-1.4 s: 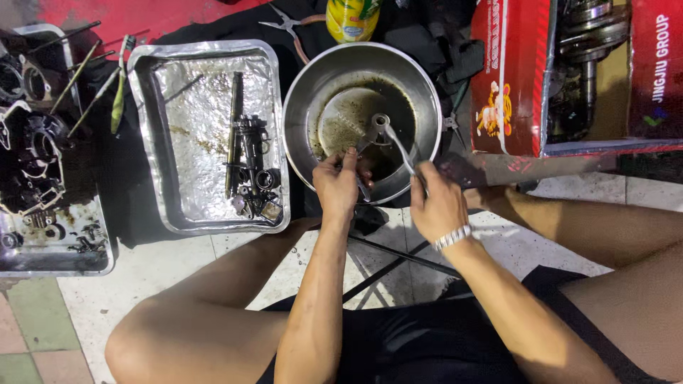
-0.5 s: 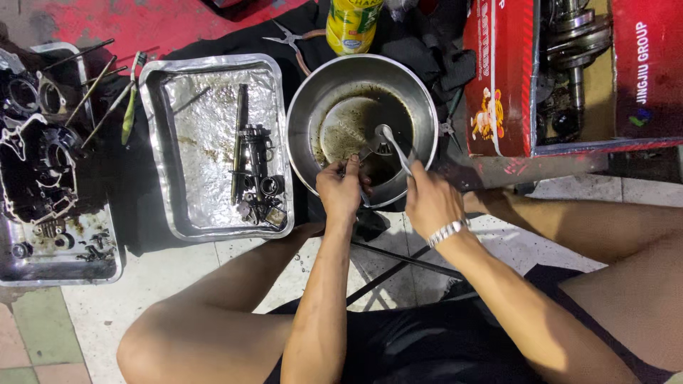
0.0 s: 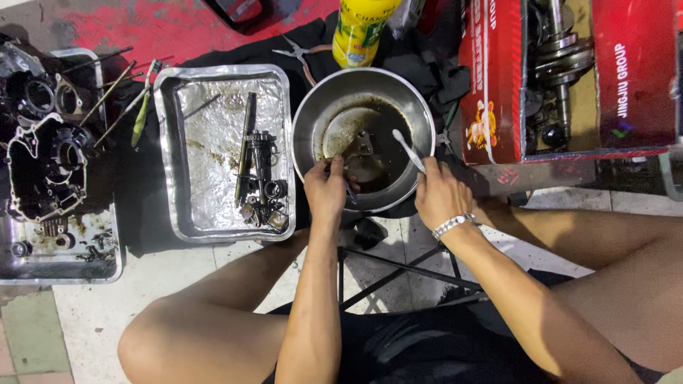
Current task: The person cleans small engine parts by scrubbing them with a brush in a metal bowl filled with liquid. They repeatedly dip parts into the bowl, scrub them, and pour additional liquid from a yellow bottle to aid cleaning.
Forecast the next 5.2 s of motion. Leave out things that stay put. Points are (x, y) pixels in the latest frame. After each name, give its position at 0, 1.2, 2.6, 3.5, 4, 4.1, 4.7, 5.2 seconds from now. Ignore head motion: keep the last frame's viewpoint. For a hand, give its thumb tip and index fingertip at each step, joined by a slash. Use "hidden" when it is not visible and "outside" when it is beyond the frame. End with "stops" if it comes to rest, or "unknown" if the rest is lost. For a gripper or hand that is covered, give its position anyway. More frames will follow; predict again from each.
white toothbrush: (415, 159) (339, 222) stops
yellow tea bottle: (360, 30) (359, 19) (408, 205) (423, 167) (434, 194) (430, 203) (403, 192) (416, 162)
metal lever with spring: (357, 153) (337, 163) (358, 132) (357, 134) (340, 129) (339, 133) (340, 125) (340, 132)
left hand: (340, 155)/(350, 163) (325, 165)/(326, 162) (348, 159)/(350, 145) (346, 159)/(346, 145) (342, 159)/(332, 142) (338, 154)/(334, 145) stops
right hand: (421, 176)/(427, 166) (343, 53)/(392, 14) (453, 212)/(450, 167) (451, 177)/(460, 138) (456, 220)/(473, 158) (454, 228)/(469, 168) (439, 207)/(435, 156) (443, 176)/(449, 132)

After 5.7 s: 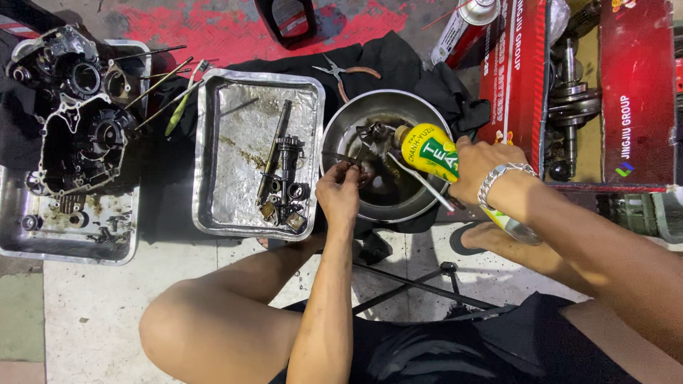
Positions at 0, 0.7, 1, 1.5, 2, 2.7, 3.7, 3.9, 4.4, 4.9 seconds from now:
yellow tea bottle: (448, 162) (449, 178) (453, 134) (458, 105) (417, 30) (393, 33) stops
metal lever with spring: (366, 147) (361, 146) (371, 127) (364, 120) (362, 127) (411, 122) (391, 142) (387, 161) (390, 156) (487, 126)
left hand: (354, 167)/(354, 162) (342, 164)/(346, 162) (350, 161)/(353, 158) (349, 160)/(351, 156) (350, 163)/(353, 158) (384, 163)/(389, 159) (366, 168)/(360, 162) (368, 164)/(362, 159) (366, 173)/(350, 159) (440, 184)/(439, 192)
right hand: (461, 187)/(469, 154) (444, 205)/(464, 167) (429, 169)/(457, 122) (421, 142)/(440, 109) (393, 62)/(425, 31) (410, 131)/(408, 129) (404, 155)/(408, 146) (401, 170)/(403, 155) (403, 163)/(406, 148) (487, 141)/(480, 147)

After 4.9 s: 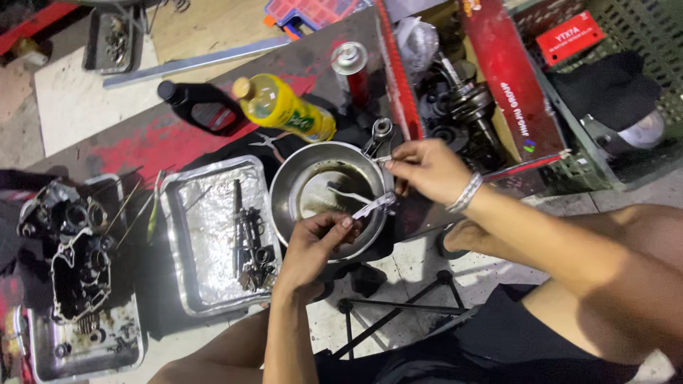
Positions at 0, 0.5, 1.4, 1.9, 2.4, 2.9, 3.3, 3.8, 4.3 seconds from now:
white toothbrush: (361, 199) (361, 199) (361, 199) (344, 183) (347, 184) (371, 179) (347, 212) (362, 198) (341, 217)
long metal shaft: (237, 226) (237, 226) (237, 226) (232, 207) (209, 205) (319, 214) (328, 206) (329, 212) (333, 198)
left hand: (348, 221)/(356, 226) (461, 125)/(447, 139) (279, 234)/(273, 232) (229, 251)/(225, 250) (216, 245)/(211, 245) (298, 256)/(293, 253) (305, 244)/(302, 246) (309, 241)/(306, 240) (304, 226)/(313, 239)
right hand: (388, 165)/(388, 170) (514, 104)/(517, 94) (388, 205)/(379, 181) (361, 198)/(356, 185) (364, 199)/(359, 186) (388, 194)/(385, 175) (364, 222)/(358, 209) (374, 215)/(370, 203) (363, 233)/(357, 221)

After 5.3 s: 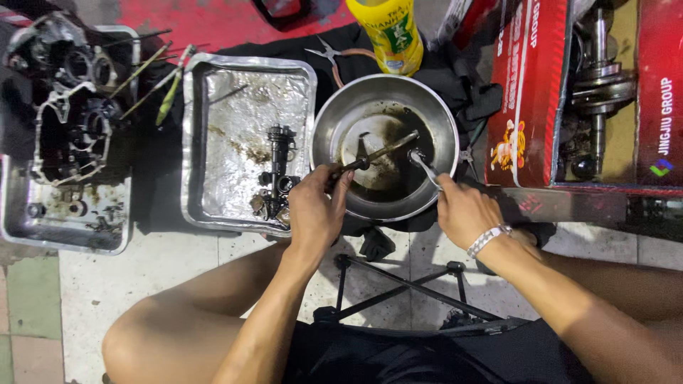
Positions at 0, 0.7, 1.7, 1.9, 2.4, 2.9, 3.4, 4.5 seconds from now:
white toothbrush: (429, 173) (404, 186) (423, 190) (415, 181) (413, 167) (408, 170) (406, 182) (398, 188)
long metal shaft: (374, 156) (381, 149) (408, 171) (397, 162) (399, 158) (392, 155) (387, 147) (376, 145)
left hand: (351, 171)/(341, 169) (379, 145)/(373, 140) (404, 173)/(402, 155) (397, 163)/(393, 147) (387, 154)/(384, 139) (381, 148)/(376, 136) (382, 146)/(371, 141) (385, 143)/(368, 145)
right hand: (442, 193)/(441, 181) (416, 223)/(416, 202) (431, 231)/(432, 205) (420, 229)/(422, 202) (418, 207)/(418, 184) (413, 211)/(412, 189) (409, 211)/(412, 193) (401, 214)/(403, 199)

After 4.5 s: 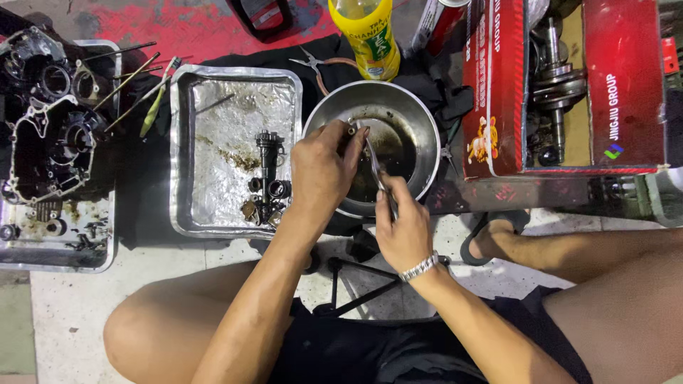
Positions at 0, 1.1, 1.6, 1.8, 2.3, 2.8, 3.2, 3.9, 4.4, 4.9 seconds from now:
white toothbrush: (378, 174) (383, 172) (404, 179) (411, 175) (392, 173) (378, 182) (396, 175) (377, 181) (373, 180) (366, 181)
long metal shaft: (355, 132) (356, 130) (363, 143) (360, 143) (351, 164) (357, 163) (359, 162) stops
left hand: (364, 132)/(348, 135) (370, 123)/(345, 134) (363, 124)/(340, 129) (360, 129)/(344, 120) (323, 162)/(314, 161) (326, 160)/(320, 167) (326, 158)/(319, 174) (331, 166)/(319, 185) (326, 162)/(313, 185) (324, 162)/(317, 193)
right hand: (382, 199)/(383, 185) (388, 200)/(390, 183) (409, 203)/(411, 190) (413, 191)/(414, 178) (396, 190)/(397, 180) (388, 201)/(389, 194) (396, 192)/(397, 184) (385, 202)/(385, 196) (380, 205)/(379, 192) (377, 205)/(378, 196)

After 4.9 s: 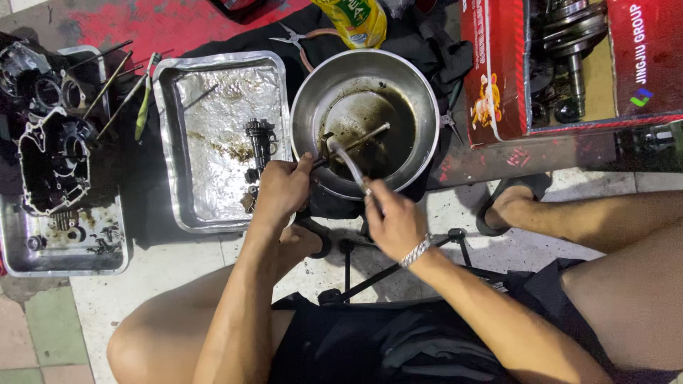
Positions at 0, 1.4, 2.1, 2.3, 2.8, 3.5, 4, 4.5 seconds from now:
white toothbrush: (354, 170) (341, 175) (340, 174) (337, 174) (361, 155) (373, 160) (377, 130) (390, 149)
long metal shaft: (350, 146) (362, 141) (361, 142) (361, 140) (351, 134) (346, 137) (351, 136) (363, 125)
left hand: (308, 153)/(306, 187) (317, 136)/(310, 161) (310, 131)/(320, 164) (310, 129)/(319, 163) (318, 127)/(313, 152) (345, 133)/(334, 126) stops
right hand: (369, 194)/(369, 184) (353, 210)/(352, 193) (356, 208)/(355, 192) (352, 208)/(351, 192) (377, 194)/(371, 170) (392, 197)/(386, 172) (392, 171)/(389, 150) (398, 178)/(401, 166)

